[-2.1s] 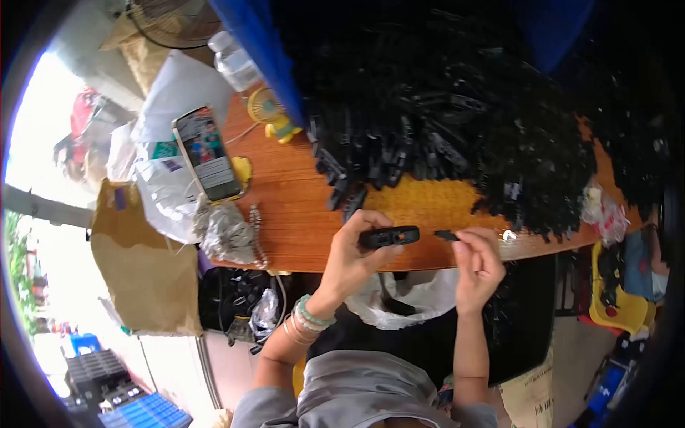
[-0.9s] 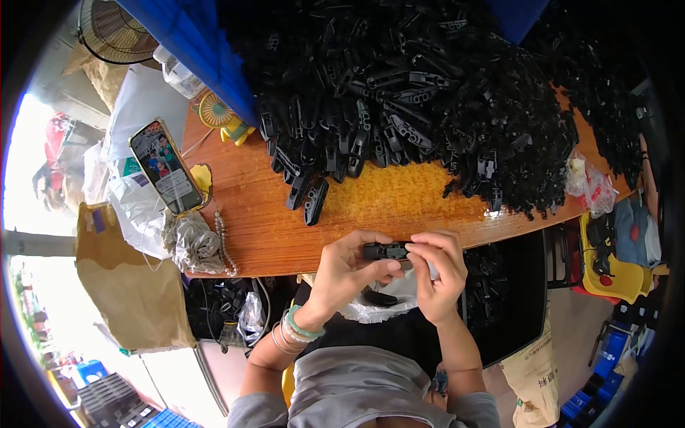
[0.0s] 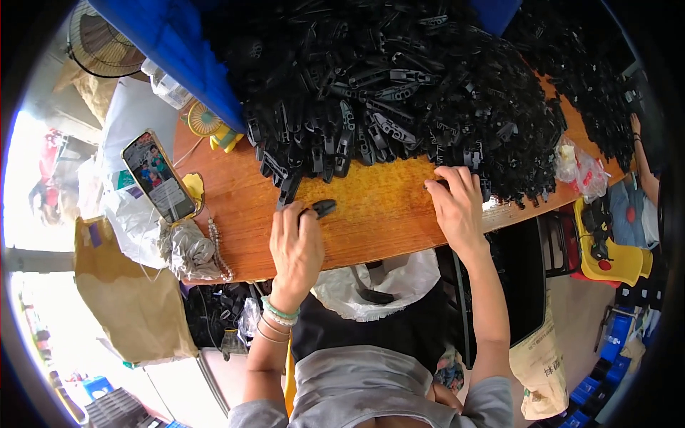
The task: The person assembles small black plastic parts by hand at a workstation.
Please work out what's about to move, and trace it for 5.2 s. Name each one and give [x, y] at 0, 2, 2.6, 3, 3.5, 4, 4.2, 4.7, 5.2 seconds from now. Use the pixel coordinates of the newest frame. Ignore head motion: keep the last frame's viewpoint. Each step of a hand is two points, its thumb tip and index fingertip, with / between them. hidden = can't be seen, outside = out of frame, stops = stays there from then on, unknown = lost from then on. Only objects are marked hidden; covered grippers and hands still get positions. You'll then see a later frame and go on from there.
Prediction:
black plastic clip housing: [289, 188] [298, 204] [360, 232] [260, 313] [303, 298] [352, 278] [355, 278] [368, 280] hidden
small black plastic insert: hidden hidden [421, 208] [415, 213] [372, 248] [359, 276] [362, 277] hidden hidden
left hand: [315, 222]/[312, 214] [293, 208]/[282, 205] [361, 241]/[354, 226] [259, 322]/[252, 303] [290, 304]/[286, 293] [355, 293]/[347, 271] [358, 291]/[348, 269] [369, 291]/[367, 275] [321, 199]/[303, 191]
right hand: [438, 190]/[430, 178] [444, 171]/[452, 169] [425, 215]/[425, 200] [419, 219]/[408, 203] [377, 256]/[378, 246] [368, 279]/[367, 268] [369, 278]/[369, 267] [379, 286]/[378, 262] [445, 174]/[447, 162]

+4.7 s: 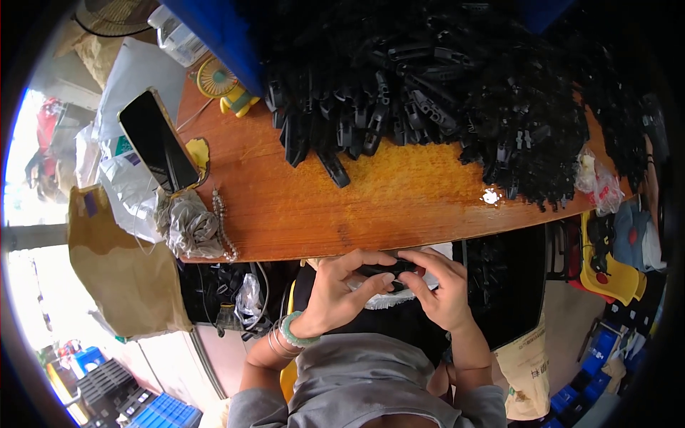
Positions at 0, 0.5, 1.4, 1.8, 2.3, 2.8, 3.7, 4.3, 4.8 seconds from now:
black plastic clip housing: [333, 167] [328, 168] [395, 224] [399, 239] [413, 254] hidden hidden hidden hidden
small black plastic insert: hidden hidden [432, 216] [410, 236] hidden hidden hidden hidden hidden
black plastic clip housing: hidden hidden hidden hidden hidden [328, 144] [416, 233] [404, 237] [407, 241]
small black plastic insert: hidden hidden hidden hidden hidden [452, 149] [422, 233] [417, 237] [419, 240]
left hand: [389, 282]/[387, 264] [341, 177]/[322, 166] [391, 239]/[385, 217] [397, 251]/[391, 230] [397, 225]/[380, 204] [331, 164]/[313, 154] [407, 245]/[403, 216] [409, 252]/[399, 224] [408, 251]/[405, 226]
right hand: [399, 277]/[401, 252] [474, 165]/[477, 153] [445, 219]/[435, 209] [416, 232]/[419, 229] [420, 254]/[422, 235] [451, 160]/[453, 155] [433, 237]/[434, 225] [429, 240]/[434, 234] [428, 240]/[432, 234]

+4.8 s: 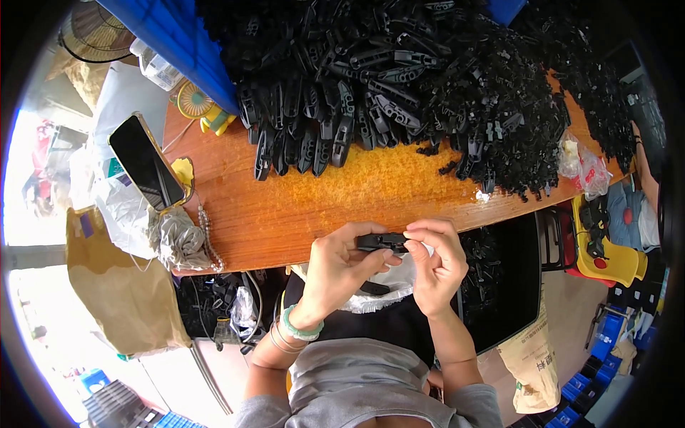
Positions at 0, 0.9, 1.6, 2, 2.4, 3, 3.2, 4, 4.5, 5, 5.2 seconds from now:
black plastic clip housing: [341, 141] [341, 141] [344, 141] [381, 203] [387, 227] [384, 225] [393, 232] hidden hidden hidden hidden
small black plastic insert: hidden hidden [446, 172] [435, 188] [405, 224] hidden hidden hidden hidden hidden hidden
black plastic clip housing: [321, 154] [321, 154] [321, 154] [321, 154] [321, 154] [321, 154] [321, 154] [365, 197] [386, 222] [380, 227] [383, 232]
small black plastic insert: hidden hidden hidden hidden hidden hidden hidden [420, 188] [390, 221] hidden hidden
left hand: [385, 252]/[381, 229] [399, 247]/[386, 232] [341, 155]/[328, 150] [372, 216]/[368, 197] [389, 239]/[383, 216] [383, 235]/[376, 217] [395, 248]/[390, 227] [345, 207]/[346, 191] [376, 238]/[373, 212] [377, 235]/[370, 220] [382, 241]/[378, 228]
right hand: [404, 241]/[407, 234] [402, 248]/[402, 226] [451, 177]/[451, 166] [432, 198]/[438, 189] [416, 225]/[414, 214] [392, 233]/[397, 210] [403, 239]/[405, 220] [431, 179]/[425, 167] [399, 228]/[398, 212] [392, 237]/[395, 214] [395, 241]/[396, 221]

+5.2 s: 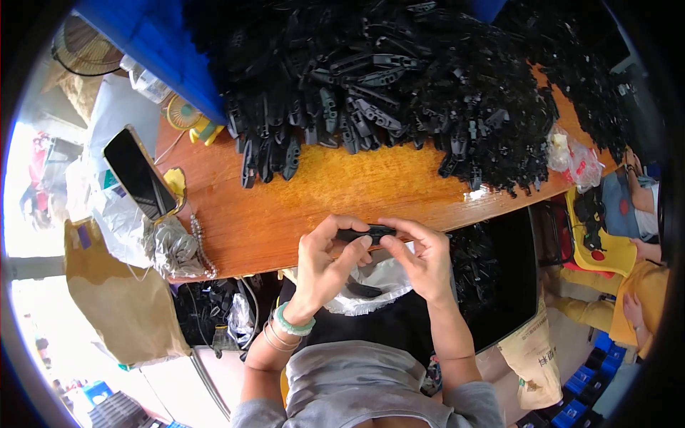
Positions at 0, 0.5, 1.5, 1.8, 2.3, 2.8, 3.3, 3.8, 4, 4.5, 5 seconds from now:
black plastic clip housing: [290, 159] [290, 159] [369, 237] [368, 235] [377, 240] [380, 237] hidden hidden hidden hidden hidden
small black plastic insert: hidden hidden [380, 235] [383, 236] [394, 240] hidden hidden hidden hidden hidden hidden
black plastic clip housing: hidden hidden [280, 161] [280, 161] [280, 161] [280, 161] [270, 158] [318, 183] [344, 206] [386, 239] [381, 247]
small black plastic insert: hidden hidden hidden hidden hidden hidden hidden [453, 193] [413, 210] [396, 235] [394, 248]
left hand: [367, 243]/[363, 231] [329, 196]/[314, 176] [371, 248]/[371, 222] [375, 246]/[371, 222] [382, 249]/[376, 230] [381, 244]/[377, 231] [280, 166]/[259, 159] [306, 200]/[298, 184] [338, 224]/[327, 203] [376, 256]/[368, 230] [382, 258]/[366, 233]
right hand: [380, 242]/[381, 223] [395, 262]/[395, 244] [392, 240]/[391, 233] [391, 244]/[391, 234] [400, 240]/[406, 233] [392, 246]/[395, 226] [435, 209]/[438, 199] [452, 196]/[454, 189] [419, 217]/[415, 203] [401, 239]/[406, 233] [405, 244]/[409, 241]

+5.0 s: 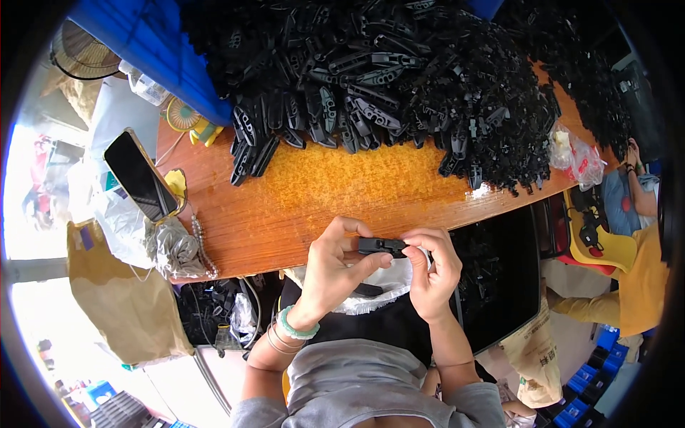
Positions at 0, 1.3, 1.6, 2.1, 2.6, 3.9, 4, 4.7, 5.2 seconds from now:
black plastic clip housing: [264, 157] [264, 156] [300, 192] [320, 211] [360, 236] [368, 253] hidden hidden hidden
small black plastic insert: hidden hidden hidden [421, 189] [404, 223] hidden hidden hidden hidden
black plastic clip housing: hidden hidden [267, 161] [267, 161] [267, 161] [267, 161] [267, 161] [332, 216] [363, 251]
small black plastic insert: hidden hidden hidden hidden [417, 185] [417, 185] [417, 185] [400, 208] [371, 250]
left hand: [383, 257]/[367, 233] [260, 168]/[251, 160] [293, 210]/[287, 203] [317, 224]/[305, 213] [360, 250]/[346, 231] [371, 261]/[357, 241] [350, 251]/[330, 223] [311, 218]/[315, 209] [375, 263]/[365, 234]
right hand: [406, 243]/[410, 241] [462, 190]/[466, 179] [453, 178]/[455, 165] [428, 199]/[426, 187] [406, 232]/[404, 216] [385, 264]/[386, 244] [395, 257]/[395, 242] [409, 214]/[410, 205] [380, 250]/[382, 242]

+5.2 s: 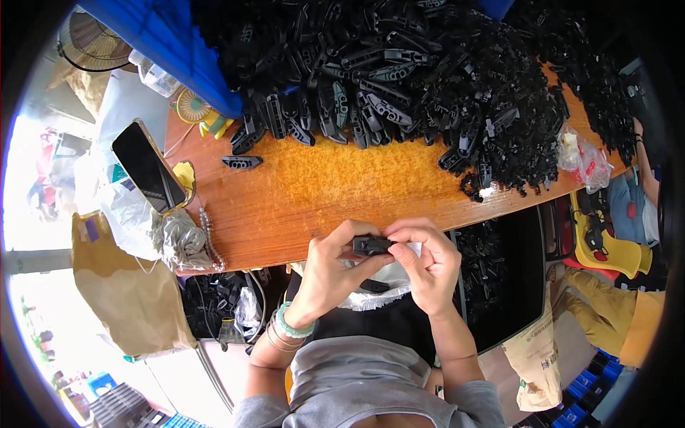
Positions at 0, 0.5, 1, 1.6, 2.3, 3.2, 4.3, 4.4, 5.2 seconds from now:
black plastic clip housing: [242, 162] [242, 162] [242, 162] [341, 207] [372, 234] [375, 237] hidden hidden hidden
small black plastic insert: hidden hidden hidden [460, 182] [381, 230] hidden hidden hidden hidden
black plastic clip housing: hidden hidden hidden [248, 139] [248, 139] [248, 139] [257, 141] [261, 142] [375, 209]
left hand: [384, 259]/[375, 229] [374, 249]/[369, 230] [237, 180]/[235, 152] [329, 212]/[336, 201] [379, 243]/[374, 223] [376, 250]/[374, 238] [257, 161]/[252, 141] [257, 161]/[251, 141] [357, 220]/[360, 201]
right hand: [390, 246]/[392, 237] [386, 249]/[394, 224] [425, 232]/[428, 220] [465, 183]/[465, 178] [398, 233]/[398, 222] [385, 253]/[385, 227] [466, 196]/[466, 185] [466, 197]/[464, 185] [465, 264]/[463, 263]

